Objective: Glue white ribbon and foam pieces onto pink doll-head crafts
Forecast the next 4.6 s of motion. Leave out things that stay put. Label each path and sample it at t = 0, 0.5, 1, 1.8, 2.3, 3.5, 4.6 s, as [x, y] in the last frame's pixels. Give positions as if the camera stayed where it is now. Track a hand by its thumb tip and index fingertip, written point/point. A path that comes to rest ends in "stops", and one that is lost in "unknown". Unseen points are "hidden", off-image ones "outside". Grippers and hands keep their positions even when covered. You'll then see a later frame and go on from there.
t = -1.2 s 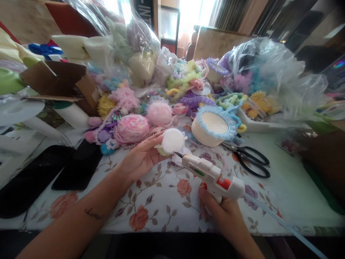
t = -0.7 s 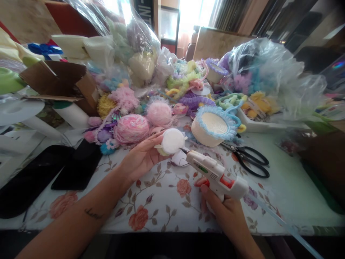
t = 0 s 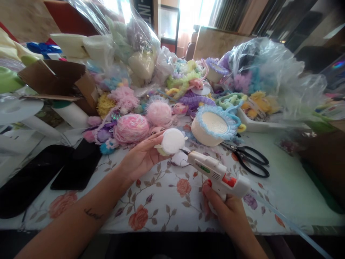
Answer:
white hot glue gun: [218, 175] [223, 173] [225, 170] [224, 170] [225, 171] hidden [219, 176]
round white foam craft piece: [172, 142] [174, 143] [175, 146] [177, 150] [177, 151] [177, 150] [177, 147]
left hand: [162, 137]/[170, 131] [164, 138]/[171, 130] [167, 141]/[175, 134] [171, 144]/[177, 137] [172, 146]/[178, 138] [170, 144]/[177, 136] [169, 142]/[176, 135]

